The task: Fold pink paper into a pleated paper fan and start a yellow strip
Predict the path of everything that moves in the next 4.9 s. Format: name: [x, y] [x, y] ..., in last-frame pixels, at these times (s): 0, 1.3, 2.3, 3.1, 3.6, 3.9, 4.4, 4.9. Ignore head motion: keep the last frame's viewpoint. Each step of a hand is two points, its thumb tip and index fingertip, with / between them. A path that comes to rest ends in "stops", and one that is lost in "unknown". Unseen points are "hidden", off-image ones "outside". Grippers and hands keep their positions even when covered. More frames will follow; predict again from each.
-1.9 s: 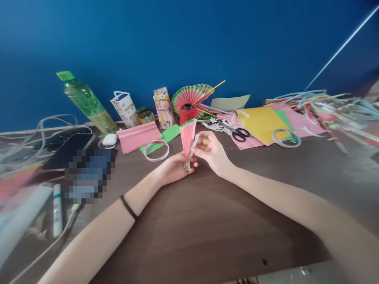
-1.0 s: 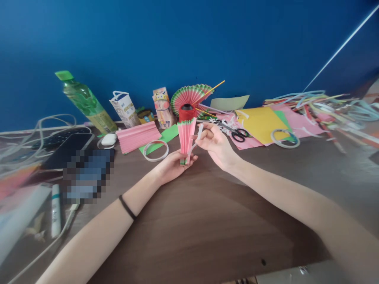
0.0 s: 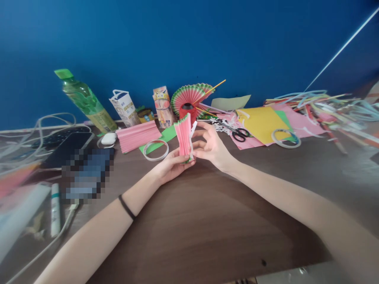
white strip of tape: [193, 134] [191, 138] [190, 140] [192, 141] [195, 143] [195, 145] [194, 147] [193, 147]
left hand: [191, 158]/[192, 148] [191, 159]/[192, 150] [191, 159]/[190, 153] [191, 159]/[193, 151] [194, 161]/[195, 151] [195, 164]/[195, 153] [194, 166]/[196, 157] [194, 169]/[197, 160]
right hand: [193, 155]/[198, 126] [192, 158]/[195, 130] [193, 159]/[192, 132] [194, 157]/[194, 132] [195, 146]/[196, 134] [195, 147]/[194, 137] [195, 148]/[193, 138] [194, 149]/[191, 141]

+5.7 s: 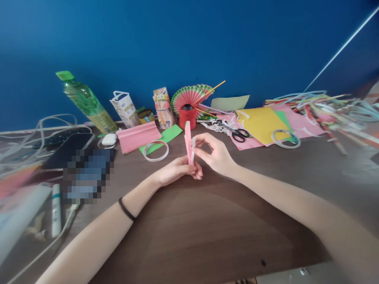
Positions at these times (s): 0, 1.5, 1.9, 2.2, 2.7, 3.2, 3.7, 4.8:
left hand: [199, 169]/[201, 172] [196, 165]/[199, 161] [199, 171]/[203, 171] [200, 174]/[205, 172] [200, 173]/[207, 170] [200, 174]/[207, 170] [200, 173]/[207, 171] [200, 167]/[204, 173]
right hand: [194, 149]/[191, 143] [195, 150]/[190, 147] [195, 147]/[192, 143] [191, 156]/[189, 141] stops

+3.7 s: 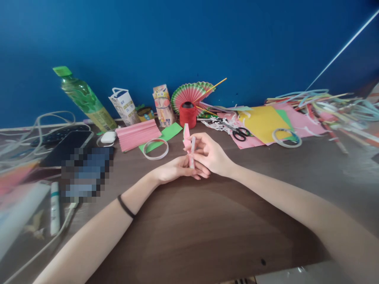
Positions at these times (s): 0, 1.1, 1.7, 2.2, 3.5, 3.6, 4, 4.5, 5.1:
left hand: [200, 172]/[207, 170] [200, 166]/[204, 172] [196, 157]/[207, 161] [196, 155]/[208, 165] [198, 157]/[210, 166] [198, 157]/[209, 167] [199, 157]/[209, 165] [200, 163]/[202, 154] [195, 152]/[197, 156]
right hand: [192, 155]/[188, 141] [191, 155]/[190, 141] [195, 143]/[194, 143] [197, 142]/[196, 143] [198, 144]/[199, 148] [198, 144]/[200, 148] [197, 145]/[197, 147] [197, 145]/[195, 146] [195, 149]/[193, 149]

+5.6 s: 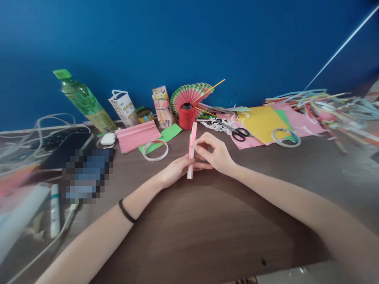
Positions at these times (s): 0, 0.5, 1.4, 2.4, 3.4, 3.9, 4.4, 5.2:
pleated pink paper with green edges: [192, 151] [192, 152] [192, 156] [191, 150] [196, 157] [199, 153] [187, 167] [187, 167]
thin white tape roll: [155, 150] [155, 150] [155, 150] [155, 150] [164, 145] [170, 136] [189, 144] [182, 144]
left hand: [196, 157]/[208, 157] [197, 159]/[209, 159] [200, 162]/[208, 160] [196, 157]/[206, 161] [170, 147]/[169, 145] [169, 144]/[171, 139] [184, 152]/[184, 154] [186, 149]/[185, 153]
right hand: [195, 147]/[194, 149] [195, 147]/[194, 149] [194, 150]/[194, 152] [191, 150]/[193, 154] [197, 146]/[202, 152] [197, 141]/[206, 153] [199, 143]/[197, 131] [197, 148]/[198, 147]

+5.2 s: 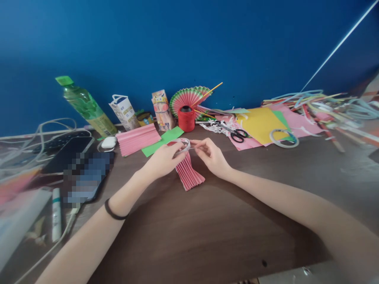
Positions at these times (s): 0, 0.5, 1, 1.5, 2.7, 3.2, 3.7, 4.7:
pleated pink paper with green edges: [187, 170] [187, 170] [187, 170] [187, 170] [187, 158] [178, 159] [176, 168] [176, 174]
thin white tape roll: [182, 147] [179, 147] [179, 148] [167, 138] [147, 158] stops
left hand: [185, 151]/[184, 155] [180, 151]/[181, 156] [181, 152]/[183, 157] [166, 140]/[166, 148] [186, 152]/[186, 150] [185, 150]/[188, 144] [194, 159]/[195, 156] [194, 168]/[196, 168]
right hand: [196, 150]/[197, 149] [194, 156]/[192, 153] [194, 156]/[195, 157] [192, 160]/[193, 162] [193, 161]/[195, 148] [189, 165]/[194, 155] [194, 154]/[197, 157] [192, 161]/[198, 160]

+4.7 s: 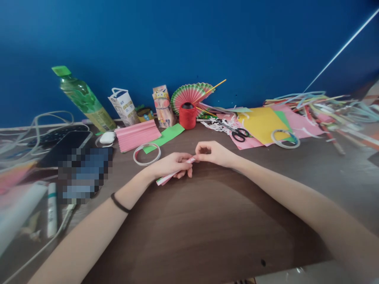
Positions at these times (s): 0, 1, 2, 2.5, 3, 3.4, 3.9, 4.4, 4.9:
left hand: [194, 166]/[196, 166] [196, 159]/[193, 165] [194, 158]/[197, 160] [194, 159]/[196, 163] [195, 157]/[196, 160] [194, 159]/[196, 164] [189, 157]/[192, 159] [188, 151]/[188, 155] [187, 154]/[191, 156]
right hand: [192, 158]/[199, 158] [193, 159]/[199, 159] [197, 150]/[197, 153] [197, 152]/[197, 154] [195, 148]/[195, 146] [196, 149]/[196, 144] [197, 146]/[197, 142] [187, 149]/[181, 151] [186, 152]/[183, 154]

